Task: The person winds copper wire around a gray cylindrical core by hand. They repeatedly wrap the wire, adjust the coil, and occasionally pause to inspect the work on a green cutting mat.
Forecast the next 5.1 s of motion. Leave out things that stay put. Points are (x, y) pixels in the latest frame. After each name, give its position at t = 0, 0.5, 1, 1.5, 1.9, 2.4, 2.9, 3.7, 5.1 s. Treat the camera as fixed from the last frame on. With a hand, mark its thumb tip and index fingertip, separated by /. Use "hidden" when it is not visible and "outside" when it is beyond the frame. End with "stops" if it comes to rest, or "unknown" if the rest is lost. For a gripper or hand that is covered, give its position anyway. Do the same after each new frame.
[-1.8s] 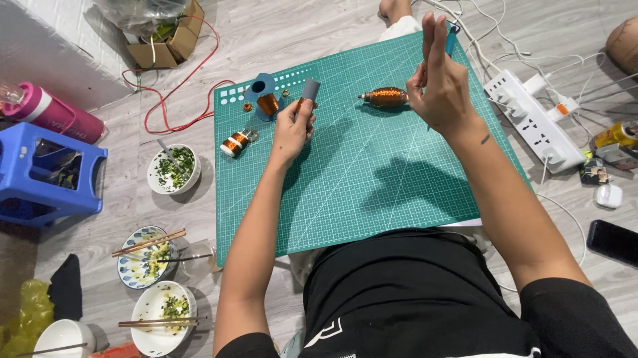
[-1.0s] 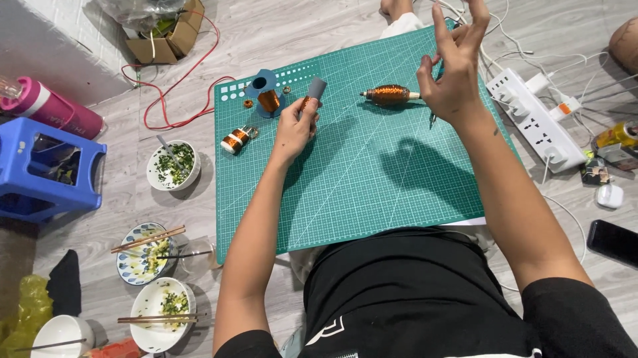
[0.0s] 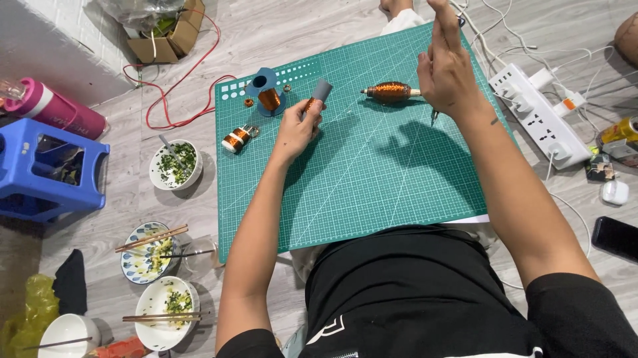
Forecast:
gray tube with copper winding: (314, 100) (316, 102) (315, 103) (315, 106) (315, 104) (321, 104) (340, 140) (346, 152) (329, 119)
left hand: (320, 102)/(326, 113) (322, 103)/(325, 115) (321, 104)/(325, 115) (322, 104)/(324, 118) (319, 102)/(321, 118) (329, 107)/(333, 104) (346, 144)/(335, 135) (349, 156)/(340, 154) (343, 138)/(331, 132)
right hand: (427, 53)/(432, 7) (397, 75)/(399, 35) (433, 59)/(407, 16) (402, 97)/(395, 74) (390, 115)/(399, 93) (348, 114)/(344, 108) (353, 123)/(354, 121) (349, 131)/(350, 128) (349, 136)/(345, 133)

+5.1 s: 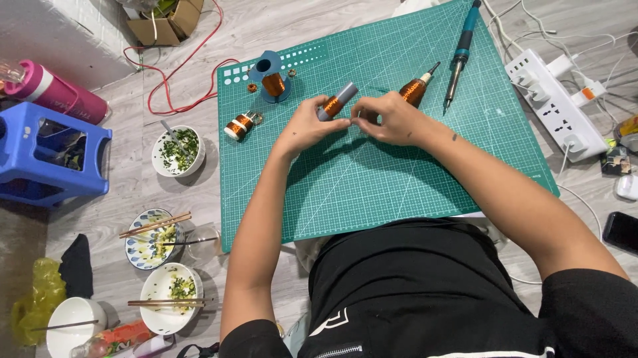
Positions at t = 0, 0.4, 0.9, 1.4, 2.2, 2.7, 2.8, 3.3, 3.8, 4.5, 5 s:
gray tube with copper winding: (336, 102) (333, 94) (299, 80) (237, 67) (71, 105) (325, 85) (326, 77) (344, 120) (329, 98) (332, 112) (343, 147)
oval copper wire spindle: (412, 92) (412, 92) (406, 96) (400, 84) stops
left hand: (351, 124)/(338, 117) (345, 98)/(337, 103) (312, 79)/(311, 88) (245, 59)/(253, 72) (86, 102)/(103, 106) (336, 98)/(324, 98) (343, 90)/(328, 93) (350, 133)/(332, 142) (335, 112)/(324, 117) (333, 118)/(324, 127) (347, 144)/(340, 157)
right hand: (357, 121)/(353, 118) (360, 115)/(356, 112) (414, 110)/(400, 73) (415, 96)/(403, 71) (406, 100)/(404, 60) (343, 105)/(331, 74) (344, 97)/(333, 69) (348, 114)/(351, 111) (349, 121)/(348, 121) (348, 128)/(350, 127) (347, 124)/(347, 122)

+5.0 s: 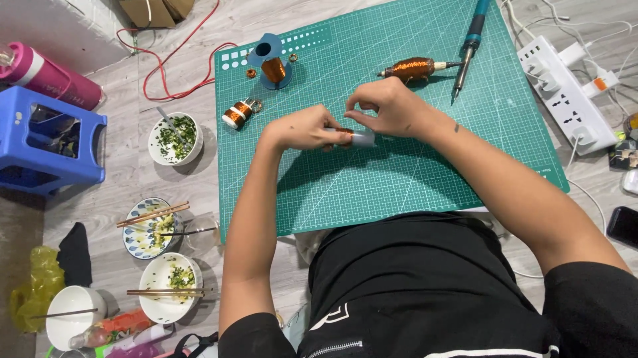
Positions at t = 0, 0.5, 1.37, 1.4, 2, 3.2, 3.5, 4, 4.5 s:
gray tube with copper winding: (346, 137) (325, 84) (328, 83) (332, 87) (341, 110) (332, 68) (333, 69) (335, 72) (336, 75)
left hand: (350, 134)/(343, 147) (330, 82)/(322, 108) (337, 82)/(328, 105) (341, 86)/(330, 108) (346, 120)/(342, 124) (336, 64)/(348, 73) (337, 66)/(349, 73) (339, 69)/(350, 78) (348, 74)/(352, 82)
right hand: (350, 112)/(351, 111) (351, 113)/(348, 110) (351, 106)/(348, 107) (353, 106)/(350, 108) (355, 108)/(353, 108) (380, 55)/(376, 77) (391, 52)/(389, 75) (392, 58)/(386, 19) (387, 53)/(389, 26)

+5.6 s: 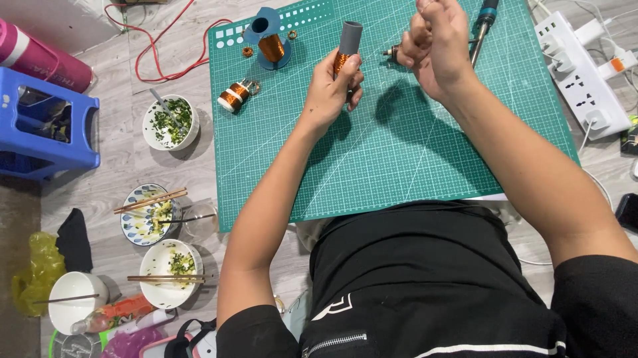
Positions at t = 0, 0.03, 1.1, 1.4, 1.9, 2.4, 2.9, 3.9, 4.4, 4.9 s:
gray tube with copper winding: (345, 57) (345, 57) (342, 55) (345, 57) (343, 56) (342, 57) (342, 57) (327, 50) (313, 45) (304, 44)
left hand: (359, 56)/(361, 66) (359, 57)/(362, 65) (351, 54)/(361, 56) (353, 56)/(363, 64) (354, 55)/(365, 62) (354, 55)/(362, 57) (357, 56)/(361, 62) (342, 50)/(346, 54) (326, 43)/(332, 43) (317, 39)/(326, 40)
right hand: (422, 9)/(429, 20) (423, 9)/(429, 24) (430, 11)/(419, 27) (381, 50)/(390, 33) (375, 72)/(372, 63) (374, 61)/(372, 58) (377, 58)/(377, 54) (420, 24)/(403, 16) (409, 35)/(405, 38) (390, 67)/(390, 63)

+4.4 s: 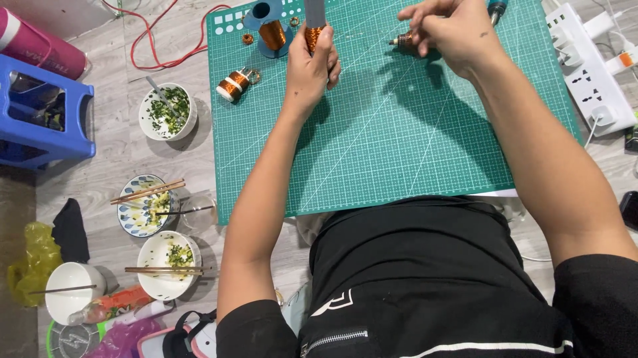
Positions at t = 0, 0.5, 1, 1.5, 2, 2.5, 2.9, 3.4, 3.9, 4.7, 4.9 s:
gray tube with copper winding: (315, 32) (305, 30) (304, 29) (318, 34) (308, 33) (256, 19) (314, 32) (343, 43) (339, 53) (340, 56) (342, 58)
left hand: (329, 29)/(335, 29) (319, 25)/(328, 26) (316, 25)/(325, 36) (332, 33)/(339, 40) (320, 27)/(325, 33) (271, 15)/(276, 6) (336, 35)/(335, 23) (363, 49)/(364, 43) (361, 55)/(361, 54) (363, 59)/(362, 57) (366, 60)/(364, 59)
right hand: (416, 22)/(411, 25) (395, 56)/(396, 52) outside outside/(441, 2) (398, 34)/(418, 62) (417, 17)/(424, 47) (392, 51)/(372, 46) (370, 58)/(368, 54) (375, 53)/(375, 51) (378, 56)/(378, 53) (371, 63)/(374, 58)

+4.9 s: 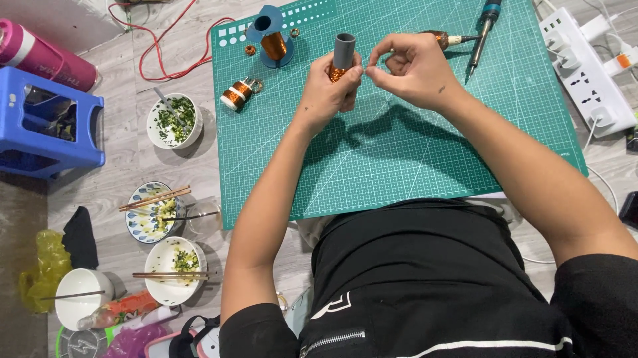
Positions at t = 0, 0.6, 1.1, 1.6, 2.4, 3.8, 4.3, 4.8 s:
left hand: (363, 69)/(361, 68) (357, 64)/(361, 63) (360, 69)/(360, 66) (354, 68)/(354, 64) (366, 76)/(366, 73) (367, 79)/(364, 79) (344, 89)/(341, 86) (345, 90)/(340, 89)
right hand: (368, 72)/(371, 68) (374, 62)/(371, 57) (373, 64)/(372, 60) (380, 63)/(380, 60) (375, 68)/(374, 65) (382, 48)/(387, 45) (362, 95)/(363, 85) (359, 91)/(358, 85)

